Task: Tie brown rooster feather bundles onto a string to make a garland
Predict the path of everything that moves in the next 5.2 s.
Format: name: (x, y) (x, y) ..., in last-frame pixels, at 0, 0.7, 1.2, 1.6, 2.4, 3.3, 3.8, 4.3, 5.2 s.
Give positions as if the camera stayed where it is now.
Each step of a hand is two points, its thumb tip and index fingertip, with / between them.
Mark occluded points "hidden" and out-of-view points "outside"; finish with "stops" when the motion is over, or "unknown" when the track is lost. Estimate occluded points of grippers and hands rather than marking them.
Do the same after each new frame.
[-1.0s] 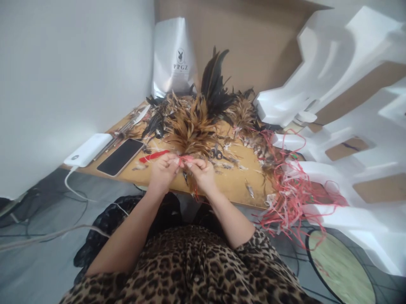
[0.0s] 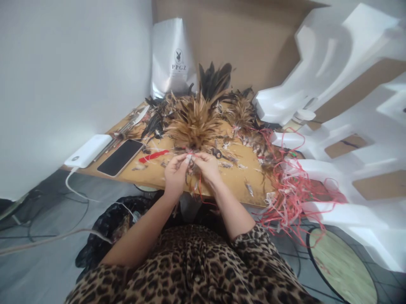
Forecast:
brown and black feather bundle on a stick: (197, 122) (193, 123) (200, 117) (192, 119) (184, 122) (194, 121) (195, 121) (194, 119) (197, 117)
red binding string: (192, 155) (191, 154) (194, 152) (197, 153) (200, 177) (205, 175) (203, 174) (204, 178) (190, 160)
small brown feather tuft: hidden hidden hidden hidden (229, 133) (195, 139) (194, 139) hidden hidden
left hand: (189, 160)/(187, 156) (193, 157)/(191, 155) (194, 156)/(195, 155) (192, 150)/(190, 154) (185, 150)/(184, 150) (196, 152)/(195, 154) (197, 152)/(194, 150) (193, 152)/(192, 148) (189, 151)/(188, 148)
right hand: (190, 157)/(190, 158) (190, 157)/(192, 158) (193, 153)/(194, 160) (203, 154)/(202, 160) (224, 138)/(228, 143) (195, 149)/(199, 149) (195, 148)/(199, 150) (192, 154)/(189, 155) (193, 160)/(189, 164)

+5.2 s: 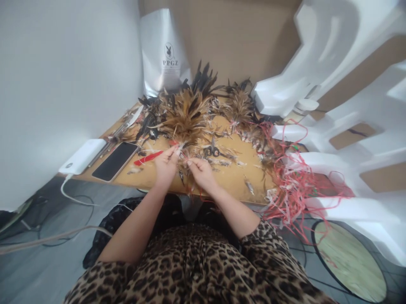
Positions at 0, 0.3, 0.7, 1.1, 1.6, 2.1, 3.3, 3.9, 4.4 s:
brown and black feather bundle on a stick: (188, 116) (198, 132) (208, 158) (207, 157) (185, 109) (188, 115) (191, 123) (189, 119) (183, 120)
red binding string: (185, 160) (183, 161) (189, 152) (197, 142) (202, 164) (183, 157) (180, 154) (188, 155) (196, 159)
left hand: (182, 152)/(181, 149) (181, 158)/(183, 155) (187, 164)/(190, 155) (176, 168)/(178, 164) (172, 158)/(168, 157) (180, 156)/(176, 156) (180, 161)/(179, 153) (188, 155)/(189, 159) (185, 154)/(183, 161)
right hand: (187, 161)/(183, 164) (181, 169)/(183, 177) (189, 144)/(191, 146) (201, 139)/(203, 140) (220, 165)/(217, 164) (180, 159)/(179, 160) (179, 157)/(180, 159) (187, 157)/(189, 159) (205, 155)/(205, 161)

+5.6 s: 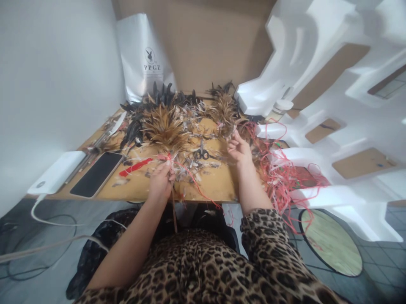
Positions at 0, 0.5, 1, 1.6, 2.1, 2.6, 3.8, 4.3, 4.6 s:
brown and black feather bundle on a stick: (165, 126) (167, 128) (165, 125) (170, 128) (168, 127) (169, 126) (170, 131) (187, 140) (190, 162)
red binding string: (194, 182) (183, 195) hidden hidden (168, 164) hidden (167, 168) (203, 189) (195, 168)
small brown feather tuft: (231, 123) (175, 141) (168, 150) hidden hidden hidden hidden hidden hidden
right hand: (233, 136)/(235, 132) (184, 165)/(183, 157) (172, 168)/(173, 166) (168, 164)/(174, 166) (176, 158)/(182, 162) (173, 160)/(178, 163) (168, 172)/(168, 179) (168, 164)/(171, 166) (166, 157)/(169, 157)

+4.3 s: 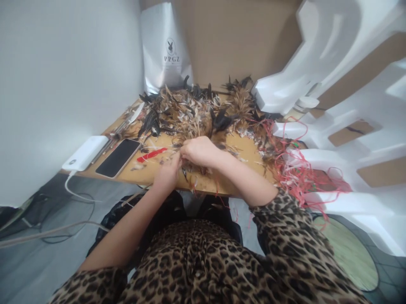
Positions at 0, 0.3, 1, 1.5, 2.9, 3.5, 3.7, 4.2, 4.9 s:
brown and black feather bundle on a stick: (202, 132) (203, 153) (185, 137) (175, 109) (193, 122) (192, 118) (191, 120) (198, 120) (188, 120)
red binding string: (215, 180) (209, 159) (224, 137) (203, 152) (181, 152) (193, 158) (191, 155) (195, 157) (205, 147)
left hand: (181, 163)/(181, 154) (180, 164)/(179, 151) (157, 169)/(156, 166) (172, 154)/(166, 154) (184, 162)/(182, 153) (191, 158)/(192, 155) (188, 159)/(184, 152) (189, 162)/(186, 157) (189, 157)/(186, 158)
right hand: (183, 153)/(186, 156) (182, 146)/(185, 146) unknown

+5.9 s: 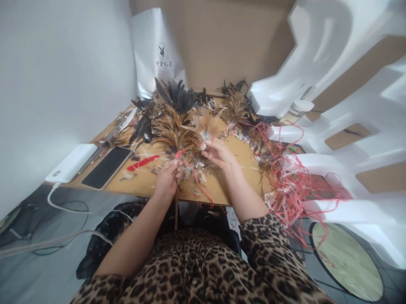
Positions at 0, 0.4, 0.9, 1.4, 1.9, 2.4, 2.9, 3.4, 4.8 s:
brown and black feather bundle on a stick: (174, 129) (175, 128) (176, 129) (175, 127) (174, 128) (178, 127) (194, 136) (202, 163) (174, 126)
red binding string: (199, 183) (195, 184) (193, 185) (191, 185) (195, 189) (187, 187) (199, 198) (214, 184) (168, 172)
small brown feather tuft: (206, 129) (178, 146) (177, 149) (174, 150) hidden hidden hidden hidden hidden
left hand: (180, 161)/(178, 162) (181, 162)/(179, 161) (178, 162)/(179, 164) (178, 162)/(177, 161) (174, 165)/(172, 160) (172, 166)/(171, 159) (171, 167)/(176, 160) (175, 178)/(184, 167) (164, 170)/(161, 167)
right hand: (204, 142)/(206, 143) (179, 158)/(183, 159) (178, 161)/(182, 162) (176, 162)/(176, 161) (175, 166)/(176, 165) (174, 167)/(174, 170) (173, 162)/(174, 165) (174, 154)/(176, 152) (165, 169)/(166, 168)

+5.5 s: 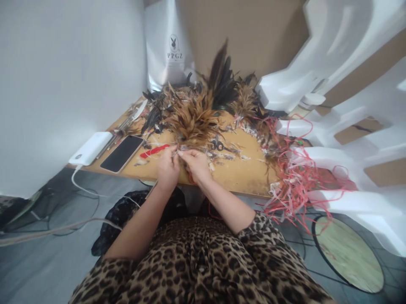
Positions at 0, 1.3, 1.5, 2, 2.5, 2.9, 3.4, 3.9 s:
brown and black feather bundle on a stick: (196, 117) (189, 116) (189, 114) (181, 114) stops
red binding string: (188, 171) (187, 153) (192, 155) (211, 172) (211, 172) (210, 171) (213, 191) (213, 193)
small brown feather tuft: hidden hidden hidden (267, 129) (254, 124) (206, 126) (184, 138) (184, 139)
left hand: (178, 154)/(178, 148) (188, 155)/(186, 159) (187, 153)/(184, 158) (182, 150)/(180, 154) (183, 148)/(181, 152) (186, 147)/(184, 152) (184, 147)/(186, 152) (188, 150)/(188, 154)

